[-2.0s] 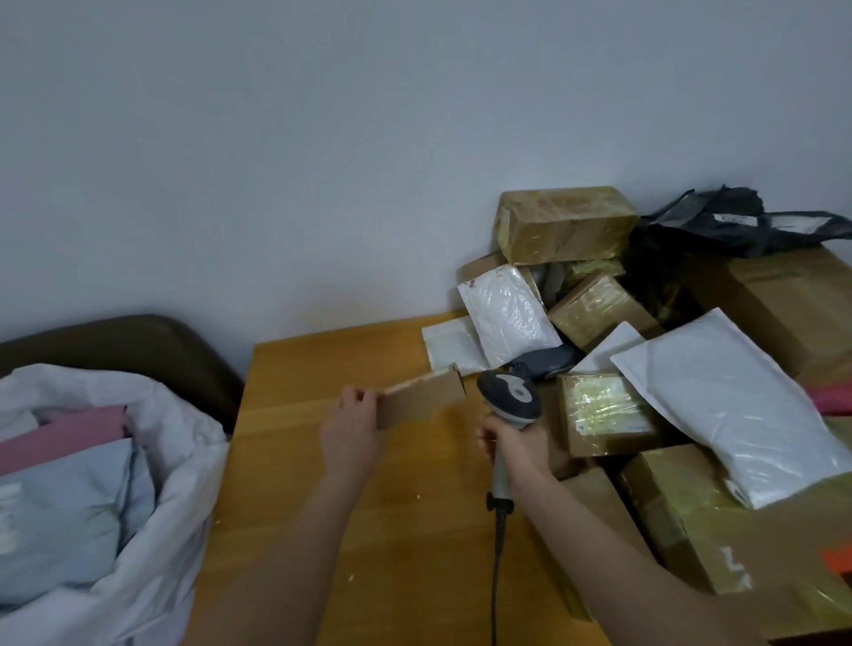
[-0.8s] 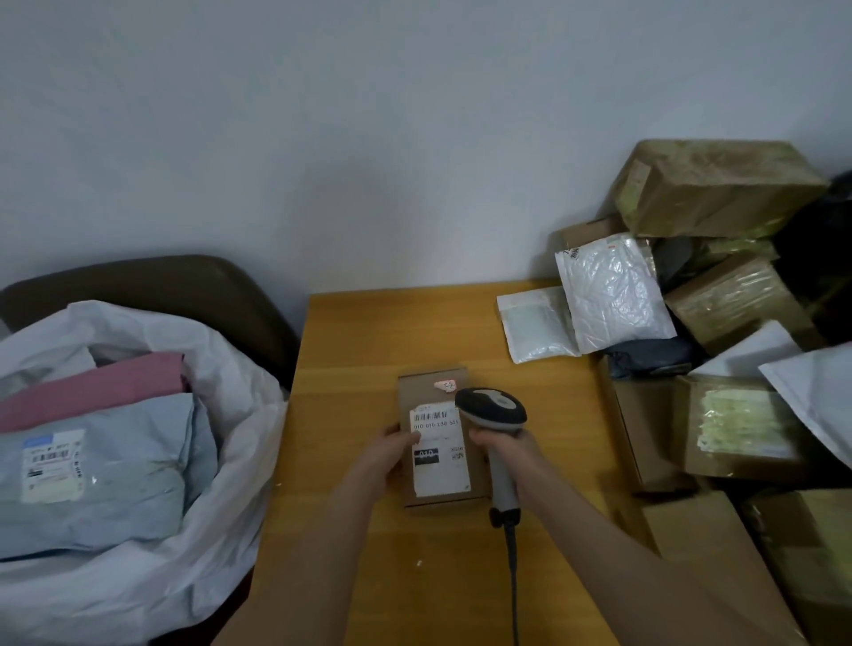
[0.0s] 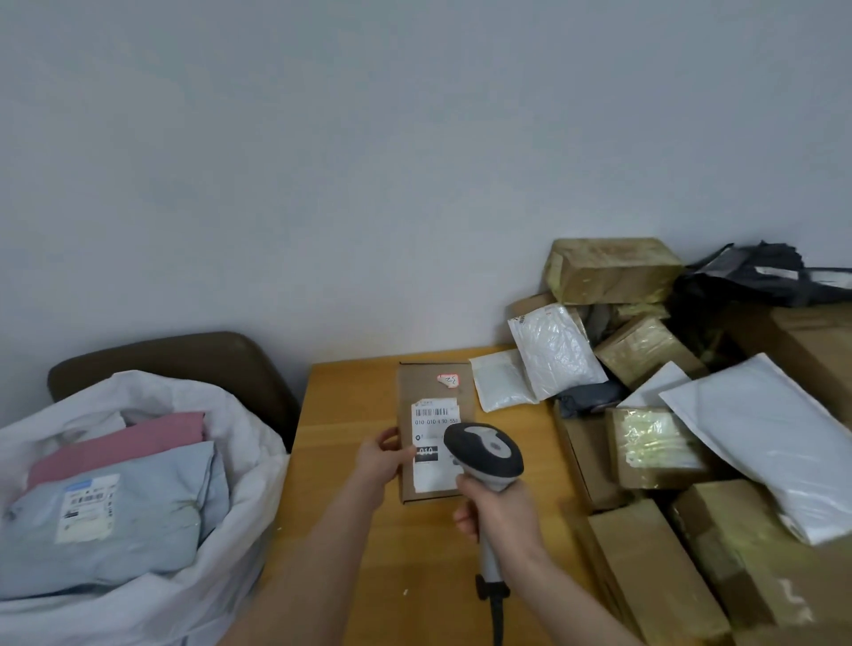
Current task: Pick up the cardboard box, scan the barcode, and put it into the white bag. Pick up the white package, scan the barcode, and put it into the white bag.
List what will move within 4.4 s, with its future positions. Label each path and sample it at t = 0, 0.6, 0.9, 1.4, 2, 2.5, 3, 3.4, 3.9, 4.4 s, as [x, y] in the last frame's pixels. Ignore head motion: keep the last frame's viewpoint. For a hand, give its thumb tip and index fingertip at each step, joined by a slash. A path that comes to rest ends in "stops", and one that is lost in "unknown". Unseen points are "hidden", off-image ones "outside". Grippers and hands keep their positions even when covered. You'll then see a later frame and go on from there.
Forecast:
small flat cardboard box: [437, 429] [437, 430] [434, 429] [392, 436] [171, 444] [109, 461] [106, 448] stops
white padded mailer: [772, 440] [772, 440] [772, 440] [772, 440] [772, 440] [772, 440] [772, 440] [772, 440] [772, 440] [751, 416]
handheld barcode scanner: [487, 486] [495, 494] [500, 505] [452, 508] [161, 445] [158, 432] [344, 486] [629, 594] outside outside
left hand: [417, 452]/[400, 434] [419, 456]/[403, 437] [418, 459]/[401, 441] [373, 480]/[356, 461] [74, 464]/[70, 460] [96, 426]/[88, 405] [292, 435]/[295, 405] [509, 501]/[502, 452] [715, 456]/[665, 437] [738, 434]/[731, 432]
right hand: [458, 485]/[457, 491] [467, 497]/[466, 512] [470, 508]/[470, 524] [418, 513]/[421, 516] [134, 452]/[134, 463] [128, 427]/[139, 436] [322, 481]/[320, 490] [588, 568]/[592, 585] [820, 489]/[818, 507] outside

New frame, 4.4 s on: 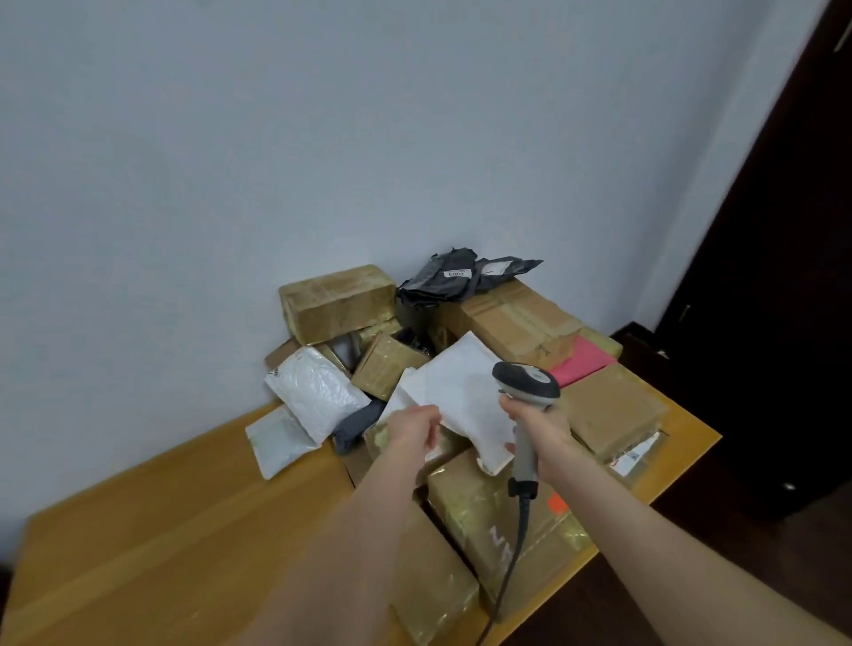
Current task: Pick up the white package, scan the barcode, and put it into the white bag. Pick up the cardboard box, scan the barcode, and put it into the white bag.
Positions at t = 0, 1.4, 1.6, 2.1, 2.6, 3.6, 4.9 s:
white padded mailer: [466, 393] [362, 429] [345, 447] [333, 465] [331, 476] outside outside
handheld barcode scanner: [526, 413] [462, 427] [446, 439] [408, 509] [414, 518] outside outside
left hand: [442, 418]/[440, 418] [326, 446]/[321, 446] [309, 459]/[297, 456] [303, 477]/[292, 477] [299, 488]/[288, 486] outside outside
right hand: [497, 399]/[513, 404] [433, 446]/[447, 435] [416, 450]/[427, 449] [382, 528]/[383, 542] [390, 542]/[390, 552] outside outside

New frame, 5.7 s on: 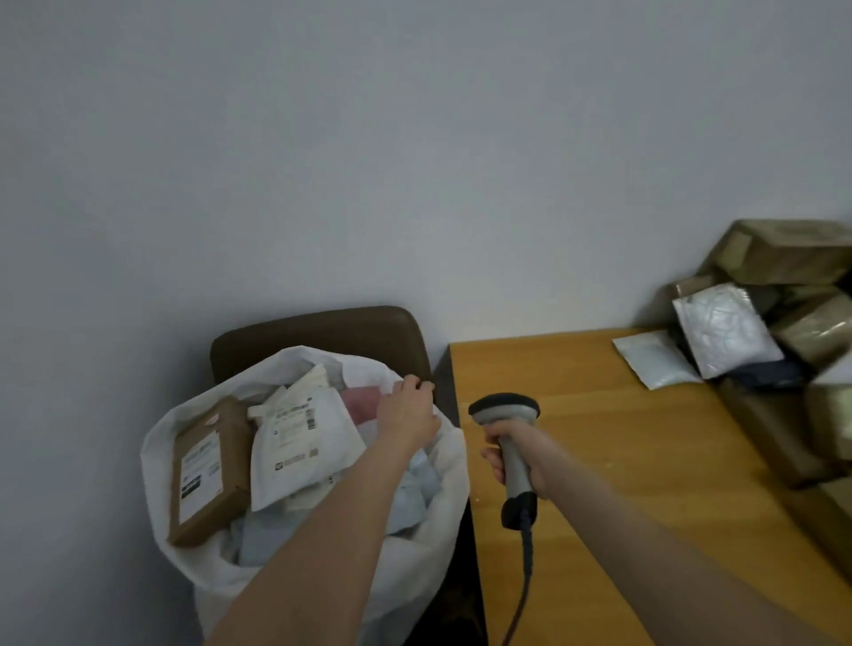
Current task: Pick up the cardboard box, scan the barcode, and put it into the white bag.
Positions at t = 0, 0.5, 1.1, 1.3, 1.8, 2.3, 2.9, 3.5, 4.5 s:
yellow-taped ZHUAN cardboard box: outside outside outside outside outside outside [776, 405] [630, 425] [631, 413]
handheld barcode scanner: [510, 440] outside outside outside outside outside outside [768, 429] [792, 432]
left hand: [436, 408]/[429, 382] [764, 512]/[738, 459] outside outside outside outside [738, 394]/[701, 401] [593, 424]/[582, 434] [616, 421]/[570, 403]
right hand: [484, 435]/[488, 443] outside outside outside outside outside outside [738, 444]/[753, 438] [763, 439]/[765, 444]

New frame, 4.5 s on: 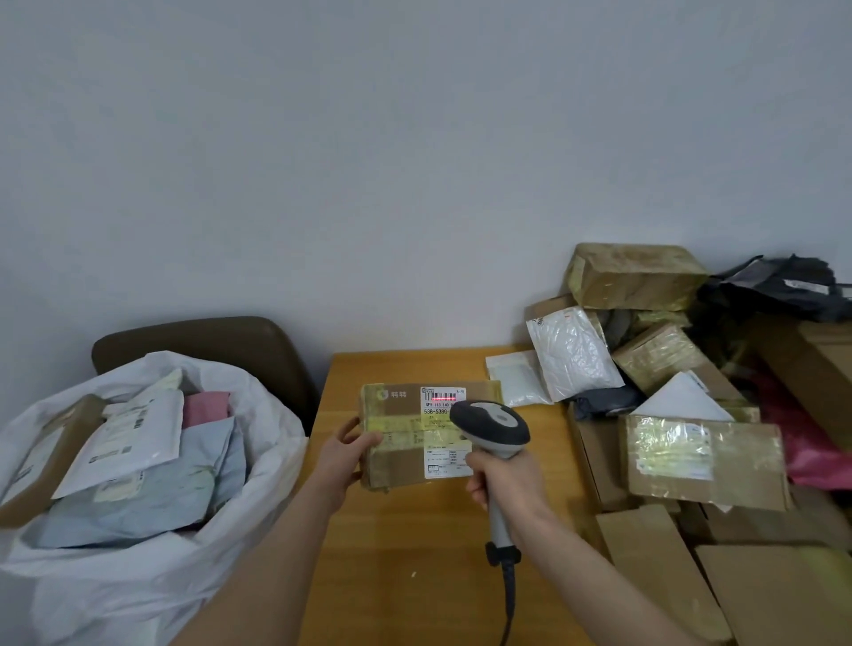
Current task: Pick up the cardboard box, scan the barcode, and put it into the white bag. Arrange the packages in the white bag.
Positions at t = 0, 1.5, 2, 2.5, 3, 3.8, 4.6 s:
yellow-taped ZHUAN cardboard box: [429, 432] [77, 418] [101, 414] [75, 420] [67, 418] [35, 430] [35, 440]
handheld barcode scanner: [494, 458] [134, 418] [156, 410] [114, 378] [113, 384] [78, 389] [58, 436]
large white woven bag: [149, 493] [149, 493] [149, 493] [149, 493] [187, 486] [149, 480] [133, 490]
left hand: [382, 438]/[362, 418] [78, 441]/[53, 468] [114, 449]/[108, 406] [97, 412]/[103, 404] [110, 386]/[112, 402] [4, 410]/outside outside
right hand: [467, 463]/[465, 468] [93, 434]/[136, 409] [119, 427]/[159, 407] [104, 400]/[115, 396] [95, 400]/[119, 394] [76, 405]/[81, 407] [52, 459]/[67, 449]

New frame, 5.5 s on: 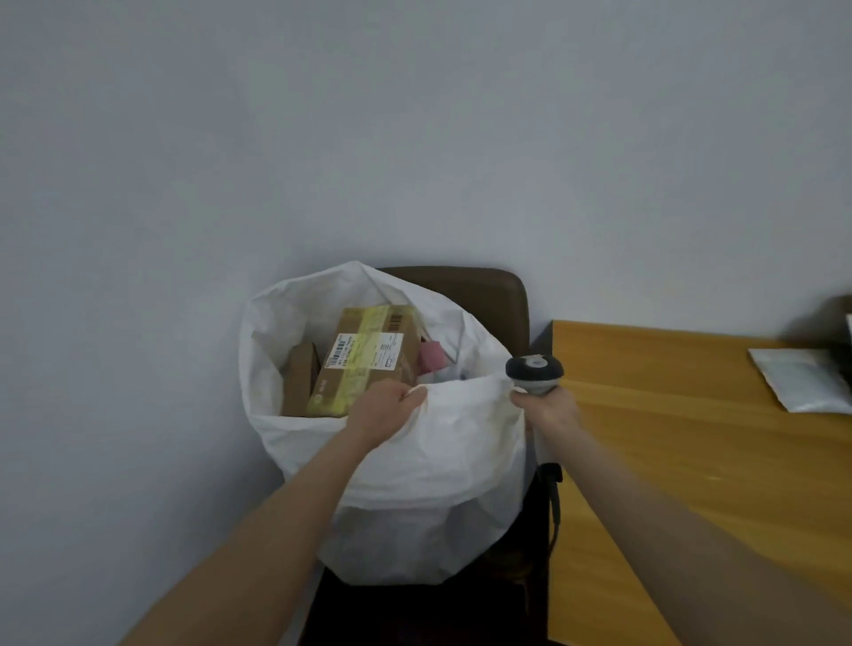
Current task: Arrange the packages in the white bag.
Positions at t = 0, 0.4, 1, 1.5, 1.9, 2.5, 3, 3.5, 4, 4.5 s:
white padded mailer: hidden hidden hidden hidden hidden hidden [350, 380] [322, 393] stops
yellow-taped ZHUAN cardboard box: [366, 357] [366, 357] [366, 357] [366, 357] [343, 363] [364, 384] [439, 385] stops
handheld barcode scanner: [538, 393] [537, 375] [536, 353] [549, 297] [530, 309] [516, 326] [489, 319] [449, 331] [480, 338] [495, 257]
large white woven bag: [389, 426] [380, 429] [355, 409] [386, 393] [382, 421] [379, 431] [372, 434] [382, 433] [398, 440] [396, 403]
left hand: [420, 384]/[405, 411] [445, 367]/[440, 377] [455, 297]/[454, 306] [464, 257]/[465, 243] [358, 320]/[326, 307] [374, 370]/[330, 356] [361, 334]/[353, 322] [242, 364]/[208, 348] [277, 355]/[273, 352] [287, 264]/[298, 248]
right hand: [511, 395]/[525, 401] [511, 374]/[527, 374] [530, 379]/[530, 371] [543, 318]/[542, 315] [524, 331]/[526, 328] [508, 350]/[514, 346] [480, 334]/[489, 337] [442, 349]/[450, 347] [455, 359]/[478, 359] [481, 286]/[485, 280]

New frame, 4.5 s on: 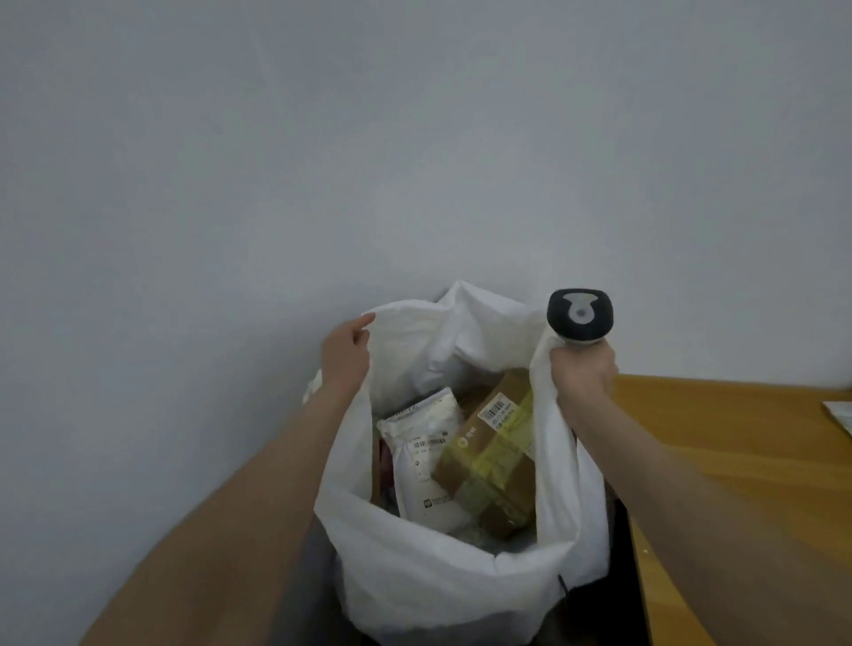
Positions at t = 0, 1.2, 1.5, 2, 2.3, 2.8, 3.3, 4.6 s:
handheld barcode scanner: [580, 324] [640, 275] [651, 295] [630, 302] [612, 339] [621, 357] [627, 396] [634, 362]
large white woven bag: [459, 473] [479, 453] [494, 459] [479, 465] [477, 479] [471, 492] [480, 510] [471, 497]
left hand: [359, 335]/[368, 317] [365, 299]/[369, 278] [362, 310]/[366, 284] [369, 305]/[376, 278] [373, 332]/[361, 299] [365, 401]/[321, 357] [333, 447]/[322, 453] [446, 443]/[455, 407]
right hand: [566, 354]/[570, 347] [614, 298]/[626, 294] [643, 325]/[641, 319] [621, 333]/[623, 323] [607, 367]/[605, 361] [621, 387]/[621, 377] [630, 431]/[632, 425] [642, 393]/[644, 383]

